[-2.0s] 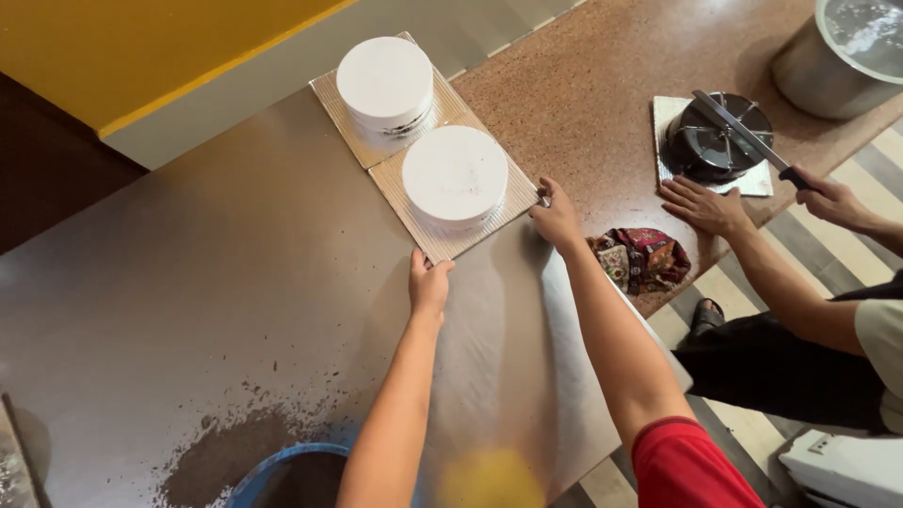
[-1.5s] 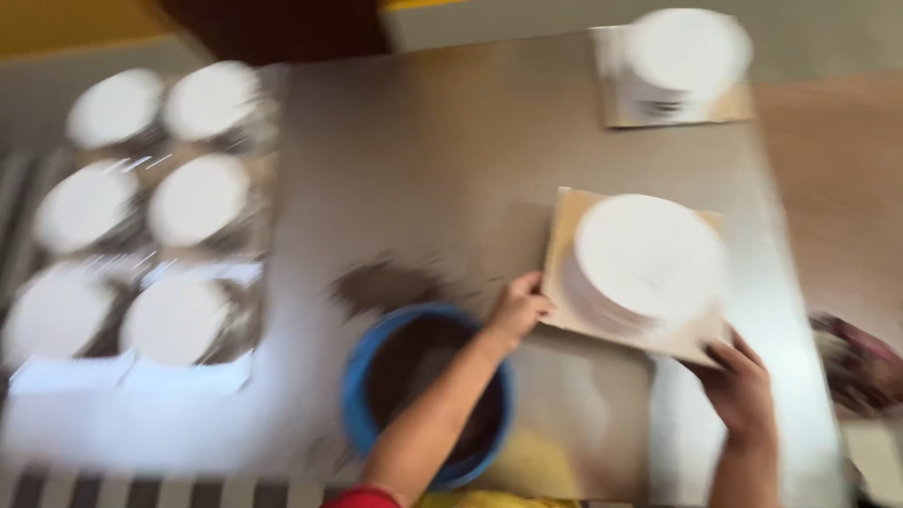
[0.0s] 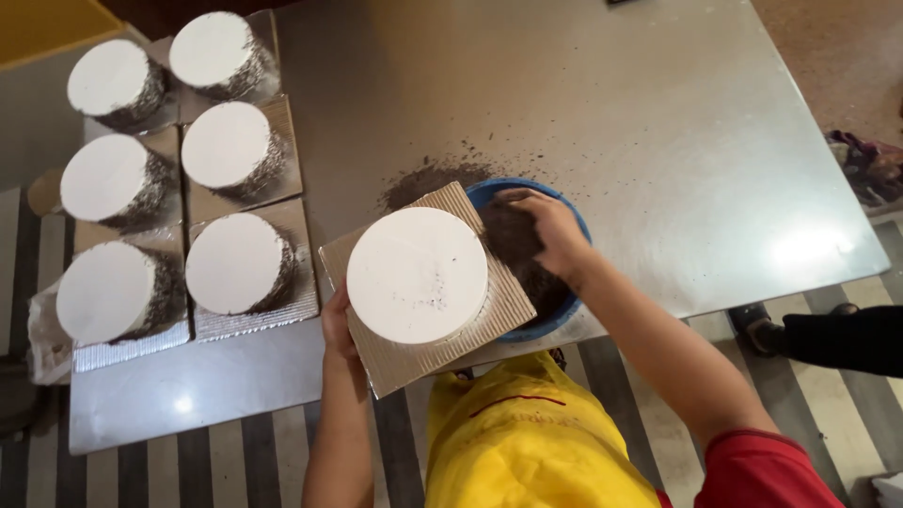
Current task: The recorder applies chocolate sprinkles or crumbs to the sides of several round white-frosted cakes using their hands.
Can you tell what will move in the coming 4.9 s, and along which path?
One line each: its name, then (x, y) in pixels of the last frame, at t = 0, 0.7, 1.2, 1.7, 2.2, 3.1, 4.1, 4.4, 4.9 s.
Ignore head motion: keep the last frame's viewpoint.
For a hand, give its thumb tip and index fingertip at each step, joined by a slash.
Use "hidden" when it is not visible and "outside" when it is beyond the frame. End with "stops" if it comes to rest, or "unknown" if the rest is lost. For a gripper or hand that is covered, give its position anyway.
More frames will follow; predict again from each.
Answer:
white-frosted round cake on square board: (420, 281) (425, 253) (415, 237) (466, 270) (440, 319) (425, 289) (419, 243) (417, 243) (467, 284)
left hand: (345, 280)/(372, 266) (343, 235)/(366, 236) (344, 278)/(355, 258) (369, 376)/(392, 330) (360, 331)/(389, 308) (344, 280)/(373, 268) (343, 257)/(361, 242) (356, 301)/(363, 276) (354, 382)/(401, 337)
right hand: (517, 202)/(500, 204) (516, 206)/(499, 179) (526, 250)/(499, 219) (509, 200)/(490, 199) (500, 251)/(495, 220) (509, 206)/(488, 203) (529, 244)/(503, 230) (523, 250)/(503, 230) (495, 219)/(483, 208)

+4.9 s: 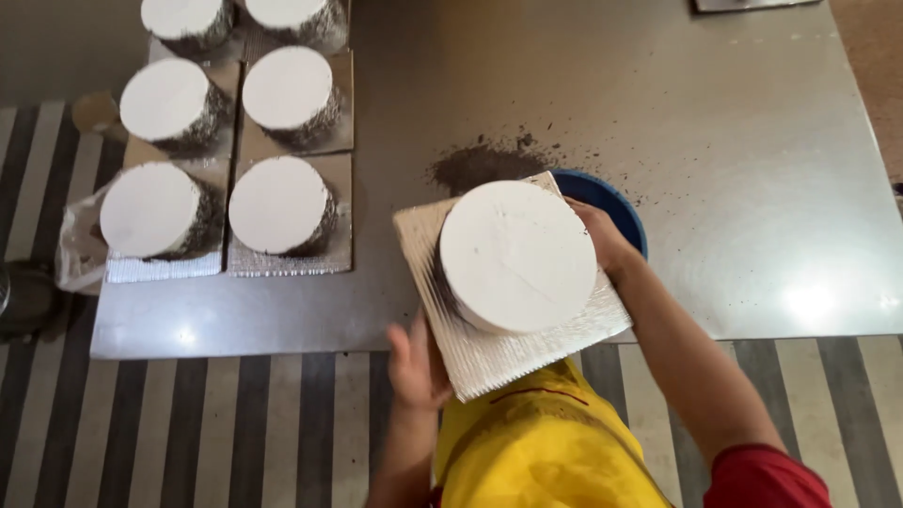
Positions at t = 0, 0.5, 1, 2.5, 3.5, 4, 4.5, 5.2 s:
white-frosted round cake on square board: (516, 265) (472, 300) (450, 274) (481, 206) (481, 282) (459, 276) (476, 250) (499, 226)
left hand: (392, 335)/(445, 302) (392, 296)/(418, 281) (383, 266)/(401, 253) (410, 219)/(427, 205) (406, 284)/(427, 271) (393, 280)/(410, 265) (408, 241)/(430, 233) (424, 198)/(448, 199)
right hand: (555, 209)/(543, 198) (546, 255)/(547, 222) (572, 255)/(572, 238) (582, 239)/(565, 207) (558, 223)/(573, 208) (572, 299)/(568, 262) (603, 184)/(574, 181) (604, 194)/(592, 170)

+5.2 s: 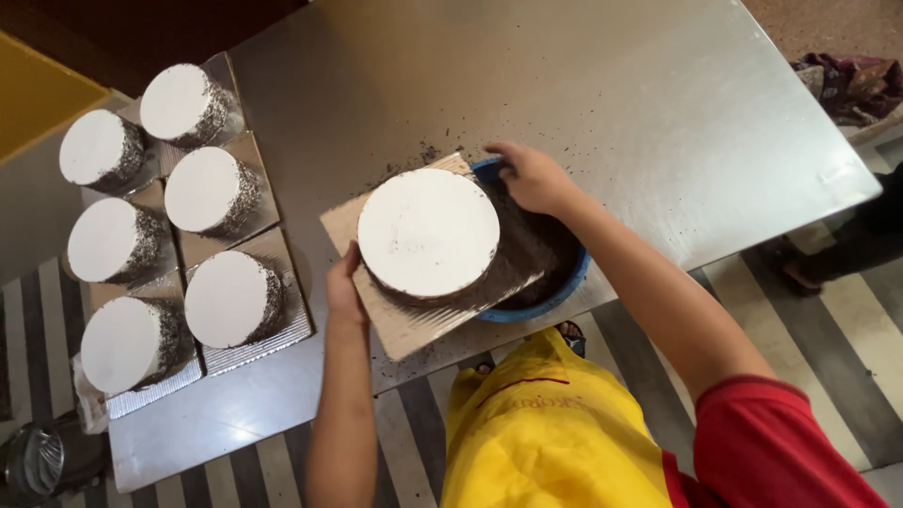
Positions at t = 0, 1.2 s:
white-frosted round cake on square board: (429, 241) (400, 258)
left hand: (345, 245)/(372, 235) (346, 321)/(354, 297)
right hand: (511, 177)/(492, 157) (505, 280)/(489, 249)

